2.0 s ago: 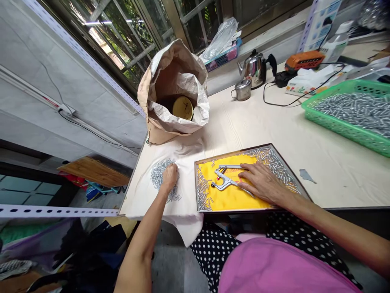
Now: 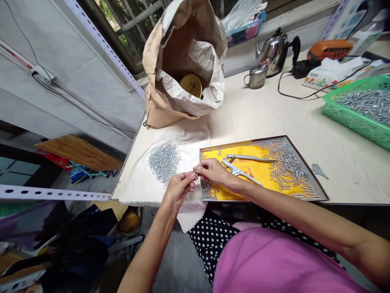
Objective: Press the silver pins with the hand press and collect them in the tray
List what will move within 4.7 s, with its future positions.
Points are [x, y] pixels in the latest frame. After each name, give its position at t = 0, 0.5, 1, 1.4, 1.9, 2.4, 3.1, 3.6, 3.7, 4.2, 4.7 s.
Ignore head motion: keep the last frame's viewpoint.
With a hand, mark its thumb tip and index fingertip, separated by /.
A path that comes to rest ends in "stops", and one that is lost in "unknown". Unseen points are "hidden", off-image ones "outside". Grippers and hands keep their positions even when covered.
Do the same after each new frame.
silver hand press pliers: [236, 165] [236, 165] [236, 165] [236, 165] [236, 165] [236, 165] [236, 165] [243, 156] [240, 156] [238, 158] [241, 164]
small bunch of silver pins: [196, 173] [200, 177] [200, 176] [200, 177] [201, 178] [203, 177] [212, 172] hidden hidden hidden [233, 180]
right hand: [192, 168]/[198, 174] [192, 169]/[198, 174] [199, 173]/[195, 171] [199, 174]/[195, 176] [200, 175]/[194, 174] [203, 174]/[196, 172] [213, 170]/[210, 171] [222, 172]/[222, 169] [222, 172]/[222, 169] [227, 174]/[225, 174] [235, 179]/[233, 183]

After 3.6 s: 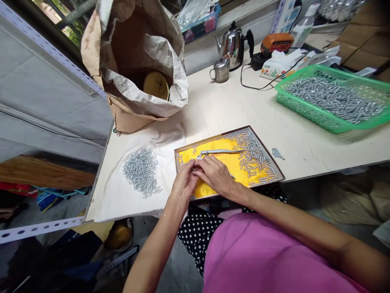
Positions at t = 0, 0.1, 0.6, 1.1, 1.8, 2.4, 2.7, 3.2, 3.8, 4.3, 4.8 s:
silver hand press pliers: [210, 154] [208, 154] [207, 156] [209, 162] [213, 162] [215, 161] [215, 161] [215, 163] [216, 169] stops
small bunch of silver pins: hidden hidden hidden [204, 179] [201, 170] [204, 173] [203, 174] [205, 176] [211, 185] stops
left hand: [195, 161]/[194, 160] [197, 161]/[195, 160] [199, 162]/[196, 164] [210, 178]/[207, 180] [202, 170]/[198, 175] [204, 172]/[202, 178] [205, 173]/[201, 180] [211, 177]/[200, 184] [217, 185]/[207, 191] stops
right hand: [195, 172]/[196, 168] [196, 171]/[197, 169] [201, 172]/[200, 173] [208, 177]/[206, 181] [226, 167]/[225, 170] [229, 168]/[226, 171] [229, 169]/[227, 171] [229, 170]/[226, 171] [214, 150]/[214, 154] [217, 160]/[215, 153] [225, 172]/[220, 158]

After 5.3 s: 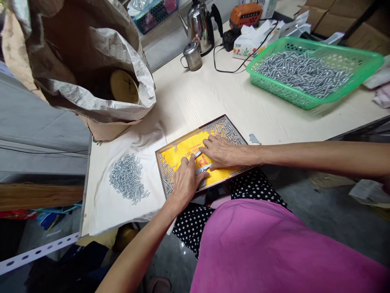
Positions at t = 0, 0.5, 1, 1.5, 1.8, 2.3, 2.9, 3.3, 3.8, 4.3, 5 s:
silver hand press pliers: [200, 165] [202, 162] [196, 162] [189, 163] [191, 166] [197, 158] stops
left hand: [202, 170]/[193, 156] [201, 168]/[196, 164] [198, 170]/[195, 162] [195, 171]/[197, 167] [169, 178]/[175, 167] [187, 169]/[188, 168] [189, 168]/[190, 170] [185, 176]/[191, 175] [194, 168]/[189, 173] [198, 168]/[189, 175] [199, 172]/[190, 178]
right hand: [208, 167]/[205, 154] [210, 161]/[209, 160] [205, 164]/[206, 155] [197, 146]/[199, 148] [198, 145]/[200, 147] [203, 136]/[204, 139] [203, 136]/[203, 138] [204, 136]/[202, 138] [208, 162]/[209, 160] [212, 159]/[207, 159] [209, 163]/[197, 141]

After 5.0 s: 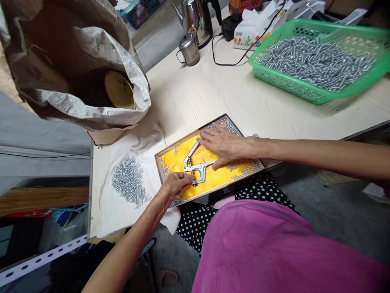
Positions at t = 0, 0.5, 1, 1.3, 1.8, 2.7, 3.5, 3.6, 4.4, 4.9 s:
silver hand press pliers: [198, 163] [197, 163] [202, 163] [202, 164] [195, 169] [182, 151] [181, 156] [185, 159] [199, 160] [199, 161]
left hand: [200, 176]/[191, 182] [197, 173]/[189, 175] [209, 166]/[200, 162] [209, 163]/[203, 166] [185, 161]/[185, 162] [183, 171]/[172, 156] [169, 177]/[170, 177] [166, 177]/[166, 178] [199, 173]/[191, 183] [204, 178]/[192, 185]
right hand: [210, 165]/[197, 143] [209, 163]/[208, 149] [204, 167]/[206, 155] [205, 162]/[207, 161] [207, 170]/[205, 162] [189, 173]/[185, 167] [199, 169]/[189, 165] [203, 166]/[191, 162] [212, 158]/[214, 159] [212, 158]/[213, 160]

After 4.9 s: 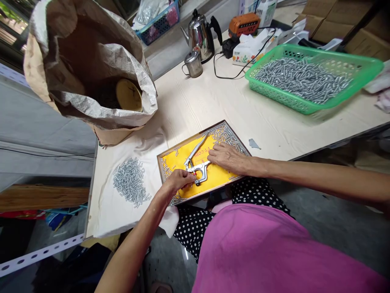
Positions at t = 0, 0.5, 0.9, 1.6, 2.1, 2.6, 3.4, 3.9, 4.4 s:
silver hand press pliers: [199, 163] [201, 167] [203, 168] [204, 170] [205, 166] [203, 166] [192, 147] [198, 161] [198, 175]
left hand: [203, 177]/[191, 184] [205, 181]/[192, 189] [205, 183]/[196, 190] [203, 181]/[196, 189] [207, 170]/[202, 154] [205, 169]/[202, 162] [195, 183]/[196, 180] [174, 174]/[175, 172] [157, 167]/[159, 159]
right hand: [211, 160]/[212, 162] [207, 167]/[203, 156] [203, 147]/[204, 150] [215, 168]/[199, 157] [209, 161]/[199, 154] [208, 160]/[207, 160] [208, 150]/[211, 152] [214, 165]/[217, 166] [214, 175]/[217, 179]

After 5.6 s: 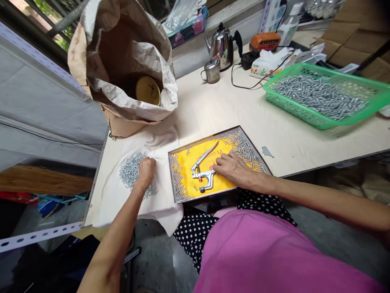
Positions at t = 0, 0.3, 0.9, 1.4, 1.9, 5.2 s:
left hand: [154, 164]/[157, 166] [194, 176]/[190, 178] [208, 181]/[200, 189] [210, 183]/[200, 189] [210, 177]/[205, 165] unknown
right hand: [218, 170]/[217, 172] [217, 169]/[216, 171] [218, 170]/[216, 171] [218, 176]/[212, 159] [216, 173]/[215, 161] unknown

